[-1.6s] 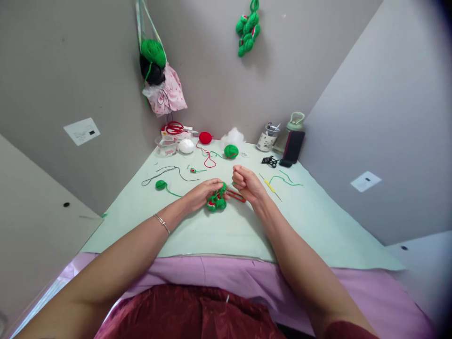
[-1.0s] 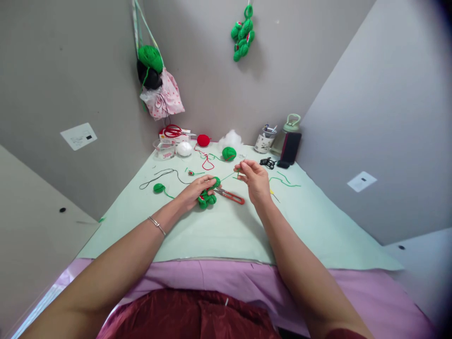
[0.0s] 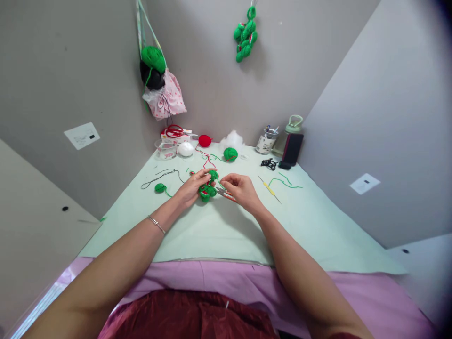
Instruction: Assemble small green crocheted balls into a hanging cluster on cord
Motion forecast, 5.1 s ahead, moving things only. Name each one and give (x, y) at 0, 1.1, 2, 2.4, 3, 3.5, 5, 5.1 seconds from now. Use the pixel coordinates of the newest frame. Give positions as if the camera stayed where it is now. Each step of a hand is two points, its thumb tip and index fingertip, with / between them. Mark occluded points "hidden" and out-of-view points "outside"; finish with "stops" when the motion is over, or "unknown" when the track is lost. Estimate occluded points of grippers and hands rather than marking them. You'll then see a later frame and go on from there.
left hand: (214, 176)/(216, 170) (216, 176)/(216, 172) (219, 181)/(217, 175) (220, 183)/(217, 176) (220, 184)/(217, 176) (223, 186)/(224, 183) (216, 181)/(217, 173) (216, 180)/(216, 172)

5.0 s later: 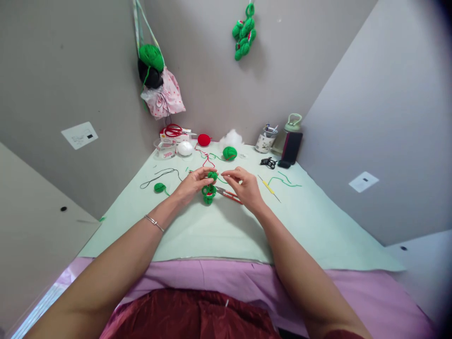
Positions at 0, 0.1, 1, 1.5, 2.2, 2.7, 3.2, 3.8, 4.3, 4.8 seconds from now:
green crocheted ball cluster: (210, 190) (209, 190) (212, 189) (212, 191) (211, 193) (214, 204) (213, 205) (209, 194) stops
red thread snips: (230, 195) (230, 195) (230, 195) (230, 195) (230, 195) (230, 195) (230, 195) (230, 195) (233, 176) (225, 181)
metal yarn needle: (220, 175) (218, 177) (218, 181) (218, 183) (221, 181) (236, 174) hidden hidden (226, 186) hidden
left hand: (215, 180)/(216, 172) (216, 179)/(216, 172) (217, 182)/(217, 173) (218, 182)/(217, 175) (221, 186)/(220, 179) (229, 194)/(224, 194) (226, 193)/(228, 192) (214, 176)/(219, 175) (214, 181)/(215, 171) (216, 184)/(217, 171)
right hand: (225, 177)/(221, 177) (223, 180)/(219, 181) (218, 181)/(220, 184) (218, 183)/(219, 185) (223, 181)/(221, 181) (237, 169)/(238, 171) (239, 171)/(249, 176) (228, 186)/(228, 186) (233, 174)/(231, 181) (220, 184)/(222, 191)

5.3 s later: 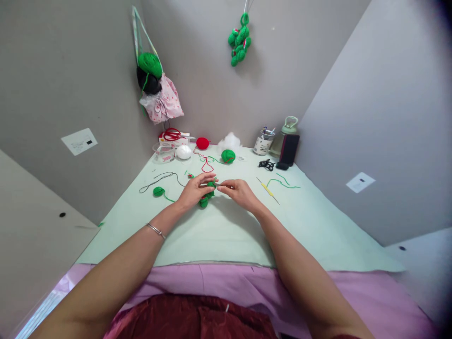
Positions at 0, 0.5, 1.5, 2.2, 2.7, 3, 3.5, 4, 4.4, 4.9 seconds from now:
red thread snips: (224, 186) (224, 185) (220, 210) stops
small red-green crocheted piece with yarn tail: (191, 176) (191, 176) (191, 176) (191, 176) (191, 176) (191, 177) (195, 176) (204, 181) (210, 182) hidden
left hand: (216, 190)/(216, 176) (216, 190)/(217, 177) (208, 174)/(211, 172) (210, 178)/(211, 176) (215, 190)/(216, 190) (193, 175)/(197, 170) (197, 176)/(196, 174) (209, 175)/(208, 178) (212, 176)/(212, 182) (215, 181)/(218, 189)
right hand: (219, 188)/(219, 193) (218, 187)/(218, 193) (213, 193)/(215, 192) (227, 174)/(223, 178) (227, 186)/(226, 188) (230, 186)/(228, 189) (223, 178)/(222, 178) (216, 183)/(216, 186) stops

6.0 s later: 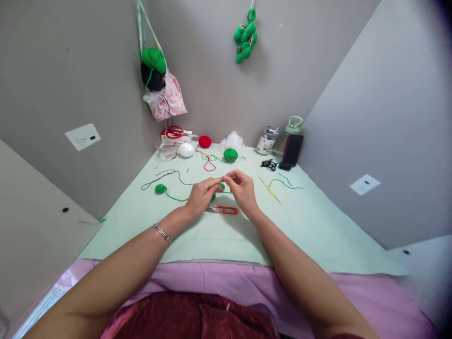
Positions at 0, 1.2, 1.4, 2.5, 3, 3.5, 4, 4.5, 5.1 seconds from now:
left hand: (218, 185)/(226, 186) (215, 183)/(224, 179) (217, 183)/(225, 179) (218, 184)/(225, 182) (218, 184)/(224, 183) (216, 184)/(223, 183) (216, 182)/(222, 183) (217, 181)/(216, 182) (215, 181)/(213, 184)
right hand: (223, 177)/(226, 181) (220, 183)/(217, 186) (221, 183)/(218, 184) (222, 181)/(222, 186) (223, 182)/(222, 186) (222, 182)/(223, 186) (222, 181)/(221, 185) (220, 183)/(219, 186) (220, 184)/(217, 186)

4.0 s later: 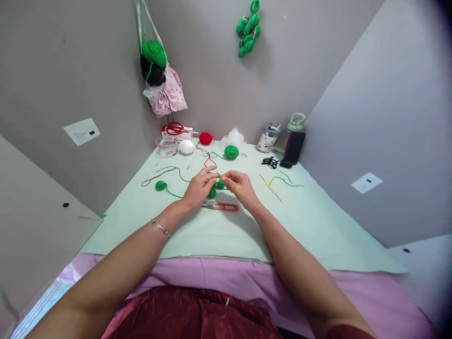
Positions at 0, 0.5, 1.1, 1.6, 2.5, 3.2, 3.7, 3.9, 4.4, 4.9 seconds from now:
green crocheted ball cluster: (214, 190) (214, 190) (214, 190) (214, 190) (214, 190) (214, 190) (214, 190) (215, 189) (212, 192) (225, 181)
small red-green crocheted piece with yarn tail: hidden (216, 182) (214, 181) (215, 181) (223, 183) (223, 187) (235, 186) stops
left hand: (217, 179)/(222, 180) (218, 178)/(217, 179) (216, 178)/(213, 181) (217, 178)/(215, 180) (218, 173)/(219, 183) (225, 184)/(222, 189) (214, 184)/(215, 181) (209, 187)/(214, 182) (207, 188)/(209, 189) (218, 181)/(217, 182)
right hand: (222, 178)/(222, 182) (221, 180)/(219, 183) (221, 181)/(218, 183) (222, 180)/(220, 183) (226, 174)/(226, 176) (224, 175)/(225, 178) (239, 168)/(238, 166) (234, 177)/(226, 175) (215, 199)/(207, 191) (235, 165)/(237, 181)

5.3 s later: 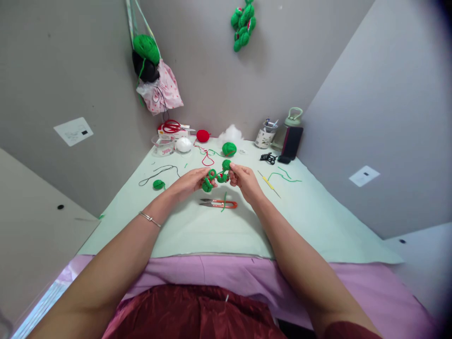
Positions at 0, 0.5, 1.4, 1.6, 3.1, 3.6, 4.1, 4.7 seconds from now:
small red-green crocheted piece with yarn tail: (232, 183) (226, 185) (225, 184) (229, 182) (219, 178) stops
left hand: (212, 168)/(214, 178) (214, 174)/(210, 176) (214, 172)/(210, 176) (214, 173)/(213, 177) (216, 178)/(214, 180) stops
right hand: (232, 162)/(233, 177) (228, 165)/(231, 179) (228, 165)/(228, 176) (232, 166)/(230, 160) (221, 172)/(222, 175) stops

